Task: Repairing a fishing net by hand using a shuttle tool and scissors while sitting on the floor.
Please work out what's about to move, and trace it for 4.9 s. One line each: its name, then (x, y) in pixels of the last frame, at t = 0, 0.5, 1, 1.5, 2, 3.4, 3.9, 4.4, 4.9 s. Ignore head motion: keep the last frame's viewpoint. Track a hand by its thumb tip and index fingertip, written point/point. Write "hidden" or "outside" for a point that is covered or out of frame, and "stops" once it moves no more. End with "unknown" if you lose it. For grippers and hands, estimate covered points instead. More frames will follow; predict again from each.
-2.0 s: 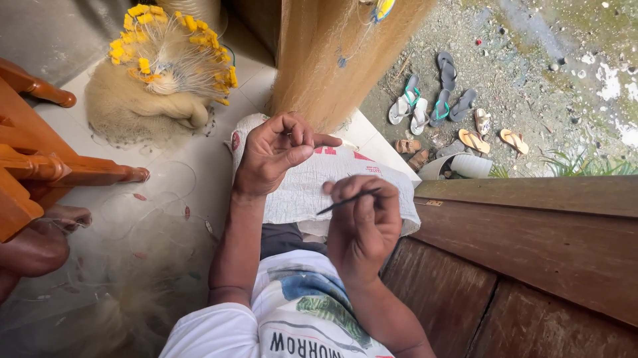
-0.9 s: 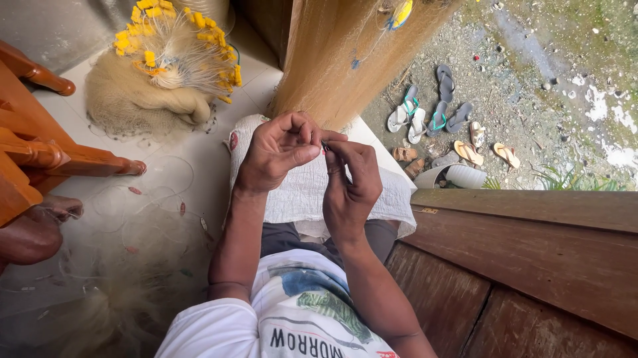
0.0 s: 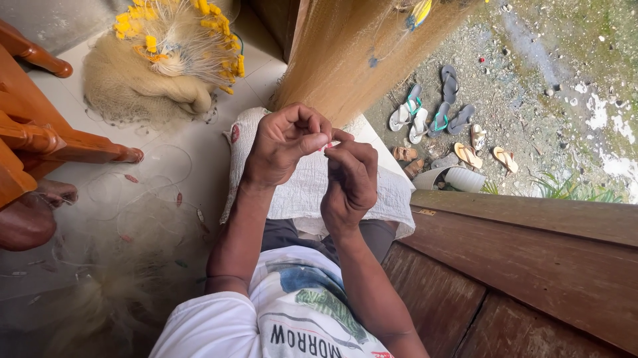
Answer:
black netting shuttle: (344, 160) (347, 178) (359, 174) (347, 180) (341, 187) (393, 131) (350, 164) (347, 163) (347, 177)
golden fine-mesh fishing net: (357, 56) (356, 56) (358, 59) (354, 59) (348, 60) (368, 39) (363, 44) (363, 48) (365, 54)
left hand: (331, 141)/(319, 139) (324, 141)/(309, 138) (327, 149)/(313, 140) (323, 145)/(307, 143) (317, 148)/(304, 145) (310, 114)/(305, 112) (309, 112)/(305, 103) (324, 126)/(336, 118) (331, 137)/(333, 137)
right hand: (332, 160)/(327, 153) (358, 230)/(363, 218) (344, 154)/(345, 142) (333, 160)/(326, 158) (324, 169)/(319, 167) (366, 114)/(366, 111) (327, 149)/(324, 147) (327, 148)/(321, 149) (328, 160)/(322, 157)

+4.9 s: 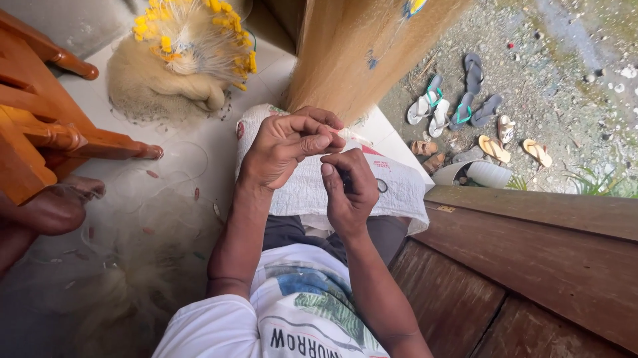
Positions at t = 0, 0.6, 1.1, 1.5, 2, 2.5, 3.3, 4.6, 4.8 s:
black netting shuttle: (345, 180) (339, 199) (352, 200) (344, 199) (316, 196) (333, 197) (324, 202) hidden hidden
golden fine-mesh fishing net: (361, 54) (352, 75) (349, 77) (345, 68) (343, 66) (348, 70) (348, 78) (362, 53) (361, 52)
left hand: (328, 139)/(331, 139) (328, 158)/(327, 158) (331, 152)/(331, 151) (326, 144)/(327, 141) (331, 152)/(331, 147) (325, 148)/(328, 147) (326, 158)/(327, 159) (333, 104)/(334, 118) (330, 111)/(332, 119)
right hand: (325, 163)/(319, 160) (325, 182)/(318, 180) (338, 182)/(330, 178) (325, 176)/(317, 171) (306, 187)/(301, 167) (325, 184)/(315, 175) (316, 184)/(307, 183) (356, 170)/(348, 166) (351, 169)/(343, 168)

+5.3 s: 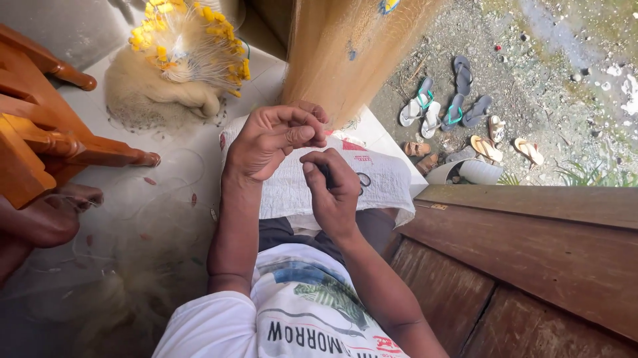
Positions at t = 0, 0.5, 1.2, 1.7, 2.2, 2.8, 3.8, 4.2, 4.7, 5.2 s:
black netting shuttle: (325, 173) (318, 172) (309, 124) (289, 99) (330, 144) (318, 138) (309, 127) (299, 119) (326, 116) (325, 97)
golden fine-mesh fishing net: (345, 54) (338, 49) (328, 41) (332, 28) (323, 47) (325, 54) (330, 58) (323, 60) (322, 67) (321, 69)
left hand: (313, 129)/(318, 128) (304, 120)/(307, 121) (308, 135)/(308, 131) (297, 133)/(292, 123) (289, 114)/(292, 120) (295, 120)/(295, 126) (308, 128)/(306, 129) (307, 124)/(302, 129) (292, 122)/(292, 122) (295, 120)/(289, 98)
right hand: (306, 162)/(300, 161) (299, 159)/(293, 159) (296, 135)/(303, 129) (280, 108)/(281, 94) (325, 143)/(320, 124) (316, 134)/(310, 122) (311, 129)/(311, 104) (293, 119)/(297, 106) (335, 110)/(341, 105) (337, 89)/(343, 87)

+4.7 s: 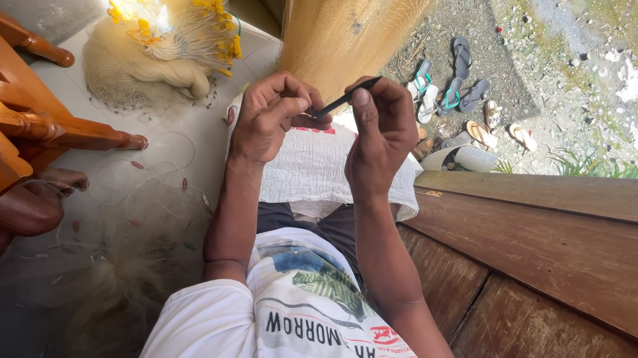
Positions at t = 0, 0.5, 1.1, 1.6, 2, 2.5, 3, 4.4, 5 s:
black netting shuttle: (347, 97) (348, 76) (361, 104) (372, 117) (330, 144) (315, 151) (320, 131) stops
golden fine-mesh fishing net: (341, 42) (339, 44) (339, 53) (338, 55) (338, 54) (336, 55) (333, 55) stops
left hand: (306, 104)/(305, 104) (308, 101)/(302, 76) (297, 108)/(298, 83) (296, 109)/(289, 92) (303, 108)/(290, 90) (300, 109)/(287, 93) (300, 113)/(286, 107) (305, 114)/(320, 105) (305, 115)/(319, 102)
right hand: (358, 91)/(363, 86) (363, 67)/(368, 65) (361, 102)/(372, 89) (382, 121)/(394, 111) (331, 132)/(332, 124) (316, 139)/(319, 129) (321, 128)/(324, 118) stops

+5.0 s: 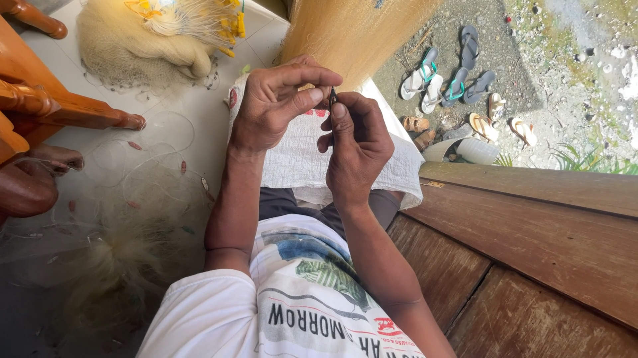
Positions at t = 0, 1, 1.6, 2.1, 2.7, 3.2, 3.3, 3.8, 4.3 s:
black netting shuttle: (333, 113) (333, 113) (334, 117) (333, 106) (352, 75) (428, 119) (414, 117) (361, 108) (354, 148)
golden fine-mesh fishing net: (349, 34) (351, 36) (352, 36) (348, 37) (340, 33) (348, 45) (353, 45) (356, 50) (357, 52)
right hand: (337, 109)/(339, 99) (338, 109)/(341, 98) (339, 110)/(342, 99) (336, 104)/(343, 96) (342, 82)/(350, 72) (449, 110)/(442, 102) (419, 109)/(415, 105) (351, 108)/(353, 101) (342, 143)/(338, 135)

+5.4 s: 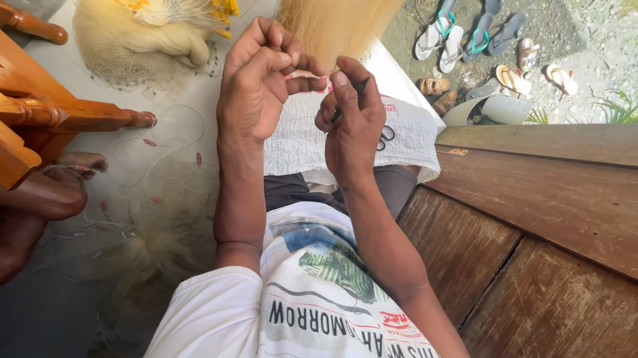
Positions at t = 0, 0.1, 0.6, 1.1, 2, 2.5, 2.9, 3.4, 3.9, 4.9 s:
black netting shuttle: (343, 107) (346, 95) (339, 89) (374, 104) (374, 113) (365, 112) (366, 109) (377, 112) (371, 113) (374, 98)
golden fine-mesh fishing net: (333, 26) (329, 25) (319, 27) (328, 12) (313, 14) (330, 10) (356, 11) (366, 15) (362, 17) (354, 20)
left hand: (283, 61)/(276, 45) (279, 59)/(271, 44) (277, 63)/(269, 48) (316, 56)/(334, 38) (320, 85)/(322, 82) (300, 98)/(296, 99) (312, 76)/(321, 74) (327, 84)/(332, 86) (315, 84)/(328, 63) (313, 67)/(310, 63)
right hand: (341, 80)/(340, 62) (331, 81)/(327, 65) (320, 81)/(319, 77) (359, 91)/(361, 80) (354, 101)/(356, 86) (351, 98)/(349, 90) (350, 97)/(347, 94) (357, 104)/(356, 96) (350, 104)/(350, 98) (356, 86)/(355, 78)

